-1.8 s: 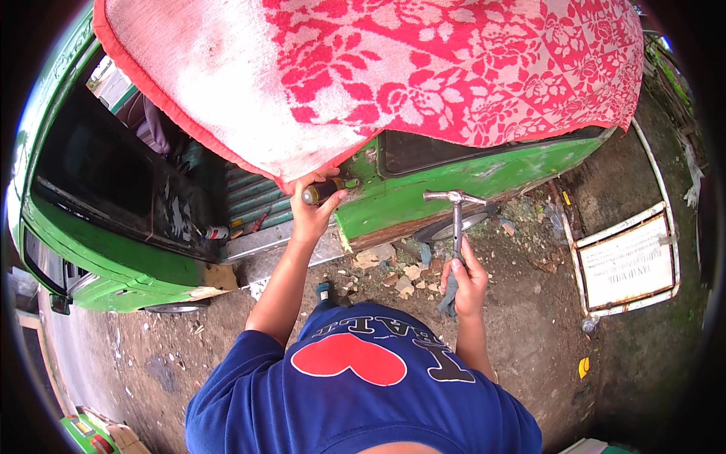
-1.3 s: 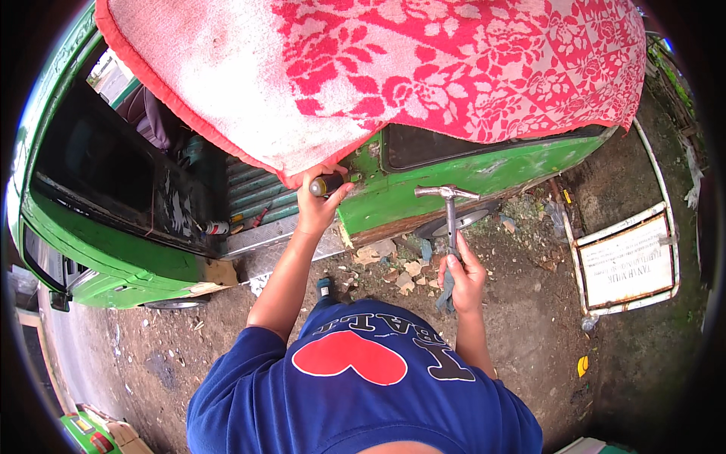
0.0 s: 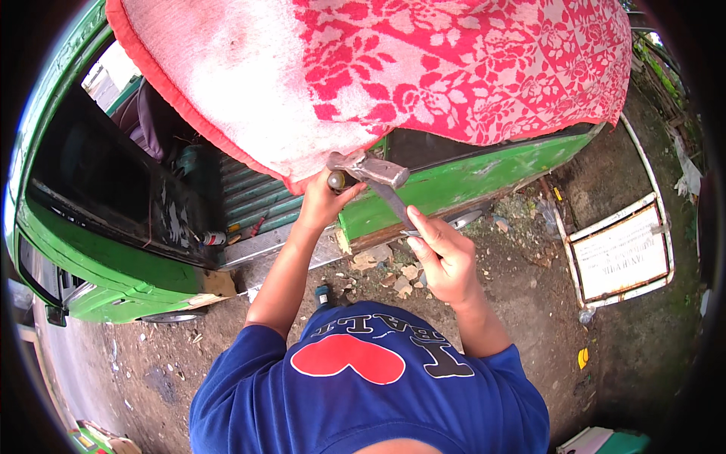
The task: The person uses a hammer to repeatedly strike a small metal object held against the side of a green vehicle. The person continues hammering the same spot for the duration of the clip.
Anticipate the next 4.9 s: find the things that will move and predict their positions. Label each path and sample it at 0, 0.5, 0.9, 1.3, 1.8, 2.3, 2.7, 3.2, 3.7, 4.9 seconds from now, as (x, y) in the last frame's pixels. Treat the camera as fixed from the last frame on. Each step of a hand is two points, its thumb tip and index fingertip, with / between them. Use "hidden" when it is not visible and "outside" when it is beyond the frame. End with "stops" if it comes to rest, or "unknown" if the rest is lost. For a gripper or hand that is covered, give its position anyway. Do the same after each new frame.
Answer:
metal hammer: (394, 202) (380, 195) (435, 192) (428, 206) (392, 201) (409, 216) (429, 216) (437, 223) (393, 226) (420, 235)
screwdriver with black and yellow handle: (339, 180) (340, 178) (331, 179) (344, 192) (349, 172) (354, 170) (341, 175) (341, 202) (348, 197) (346, 192)
left hand: (358, 188)/(349, 170) (361, 187)/(349, 167) (354, 184)/(337, 167) (364, 192)/(351, 174) (366, 181)/(357, 159) (369, 182)/(363, 162) (361, 184)/(350, 166) (360, 203)/(349, 185) (367, 198)/(356, 178) (364, 194)/(353, 177)
right hand: (410, 241)/(408, 206) (409, 232)/(402, 200) (439, 232)/(445, 199) (432, 244)/(436, 212) (405, 241)/(406, 206) (403, 254)/(414, 222) (420, 256)/(435, 228) (431, 261)/(443, 234) (401, 261)/(406, 232) (420, 272)/(428, 248)

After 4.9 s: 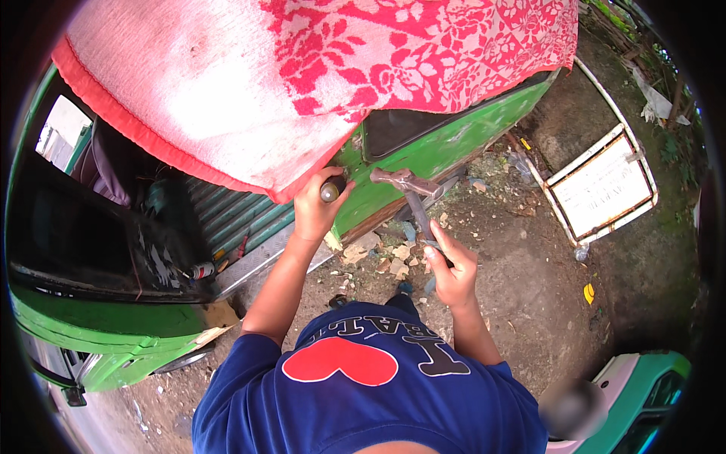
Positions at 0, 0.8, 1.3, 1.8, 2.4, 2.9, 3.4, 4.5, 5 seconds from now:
metal hammer: (420, 213) (449, 221) (435, 225) (453, 219) (453, 217) (447, 222) (450, 216) (420, 168) (414, 167)
screwdriver with black and yellow handle: (332, 188) (388, 207) (383, 190) (381, 182) (335, 155) (335, 159) (341, 155) stops
left hand: (350, 186)/(336, 172) (384, 206)/(392, 193) (392, 193)/(387, 178) (387, 187)/(386, 175) (351, 166)/(346, 148) (343, 174)/(345, 150) (345, 170)/(350, 147) stops
right hand: (428, 250)/(431, 224) (447, 258)/(456, 230) (440, 262)/(446, 237) (449, 257)/(458, 228) (448, 254)/(457, 226) (445, 256)/(452, 229) (450, 250)/(457, 223) (435, 207)/(437, 172) (432, 207)/(433, 173)

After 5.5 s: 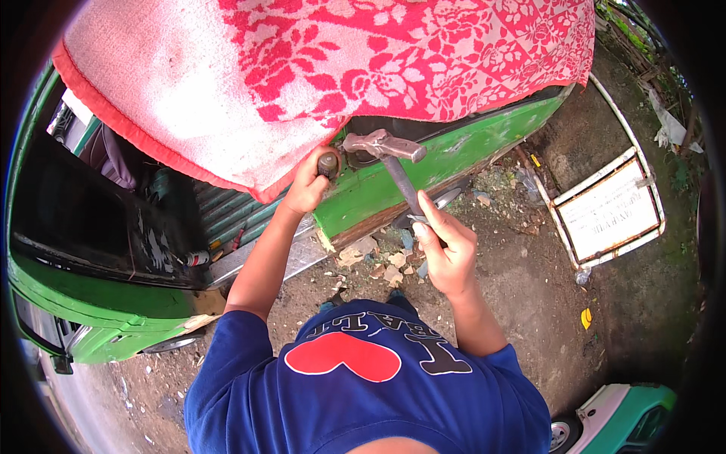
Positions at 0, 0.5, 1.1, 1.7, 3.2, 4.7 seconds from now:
metal hammer: (405, 186) (402, 186) (395, 183) (457, 178) (446, 207) (459, 215)
screwdriver with black and yellow handle: (329, 166) (327, 163) (339, 161) (309, 156) (372, 206) (388, 181)
left hand: (326, 182)/(337, 162) (336, 177)/(340, 157) (344, 178)/(350, 157) (323, 169)/(320, 149) (376, 209)/(377, 197) (393, 188)/(389, 174)
right hand: (414, 229)/(418, 193) (413, 227)/(418, 193) (407, 223)/(410, 189) (448, 218)/(464, 184) (443, 243)/(453, 214) (451, 249)/(463, 223)

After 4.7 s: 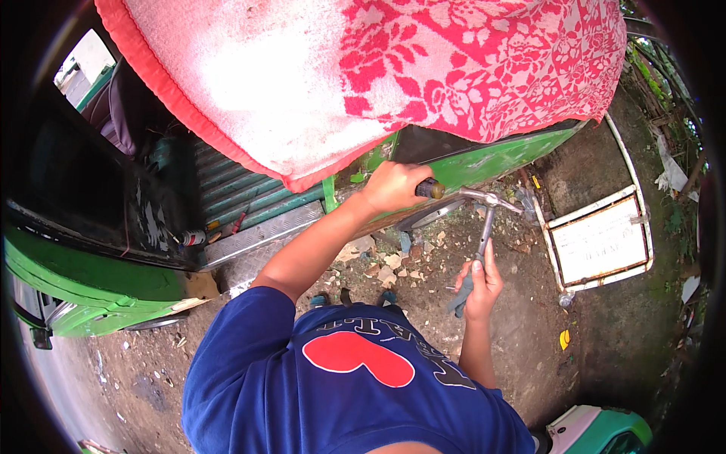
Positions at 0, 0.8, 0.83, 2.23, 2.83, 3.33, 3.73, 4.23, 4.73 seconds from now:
metal hammer: (487, 230) (479, 233) (482, 233) (468, 222) (488, 214) (480, 217) (481, 214) (480, 212) (494, 222)
screwdriver with black and yellow handle: (423, 187) (417, 199) (415, 204) (419, 182) (413, 193) (419, 195) (420, 199) (419, 193) (416, 185)
left hand: (427, 195)/(425, 181) (423, 204)/(420, 189) (421, 209)/(419, 196) (421, 190)/(420, 173) (416, 199)/(414, 184) (422, 199)/(418, 188) (427, 202)/(419, 192) (424, 197)/(420, 186) (422, 190)/(418, 177)
right hand: (476, 262)/(487, 239) (467, 262)/(478, 237) (470, 264)/(482, 239) (467, 259)/(477, 235) (479, 245)/(487, 220) (475, 248)/(481, 224) (477, 245)/(482, 222) (477, 244)/(482, 220) (482, 251)/(491, 228)

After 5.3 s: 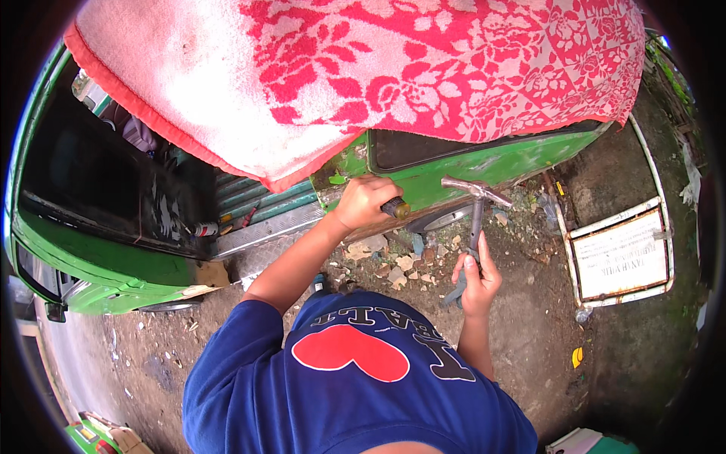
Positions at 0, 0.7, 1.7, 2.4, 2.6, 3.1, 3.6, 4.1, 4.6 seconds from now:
metal hammer: (476, 222) (456, 223) (447, 219) (468, 216) (464, 217) (460, 215) (418, 195) (469, 193) (464, 202)
screwdriver with black and yellow handle: (391, 205) (363, 235) (371, 205) (384, 230) (382, 225) (385, 213) (373, 163) (320, 168) (332, 172)
left hand: (397, 207)/(396, 196) (372, 231)/(375, 223) (381, 206)/(379, 195) (388, 229)/(390, 221) (386, 222)/(387, 214) (391, 213)/(390, 202) (382, 178)/(379, 164) (347, 169)/(334, 164) (356, 172)/(345, 167)
right hand: (466, 257)/(478, 231) (451, 258)/(459, 232) (444, 258)/(454, 229) (461, 257)/(471, 227) (457, 257)/(467, 227) (454, 253)/(463, 225) (431, 237)/(430, 203) (461, 236)/(471, 205) (457, 242)/(467, 213)

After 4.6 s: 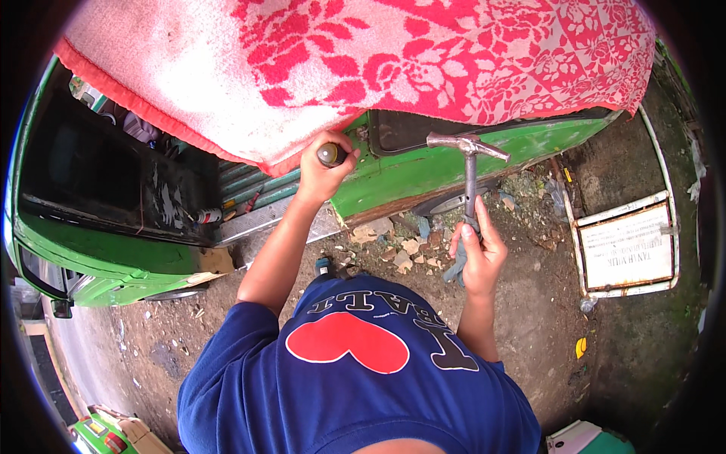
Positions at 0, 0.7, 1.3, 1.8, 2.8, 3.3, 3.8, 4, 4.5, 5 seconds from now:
metal hammer: (471, 186) (448, 225) (440, 228) (455, 220) (405, 220) (309, 221) (270, 202) (274, 200) (297, 200) (301, 200)
screwdriver with black and yellow handle: (332, 154) (378, 183) (364, 182) (373, 219) (315, 222) (249, 240) (231, 212) (239, 209) (268, 205) (270, 200)
left hand: (357, 154)/(346, 149) (387, 182)/(383, 174) (374, 182)/(370, 174) (382, 209)/(379, 205) (325, 211)/(319, 210) (255, 239)/(246, 232) (234, 217)/(225, 209) (243, 215)/(236, 205) (268, 215)/(264, 203) (268, 212)/(266, 200)
right hand: (463, 228)/(474, 197) (447, 258)/(452, 235) (439, 257)/(447, 234) (448, 255)/(457, 230) (409, 252)/(410, 227) (324, 240)/(316, 219) (276, 218)/(275, 204) (277, 214)/(279, 202) (295, 213)/(301, 203) (295, 211)/(304, 202)

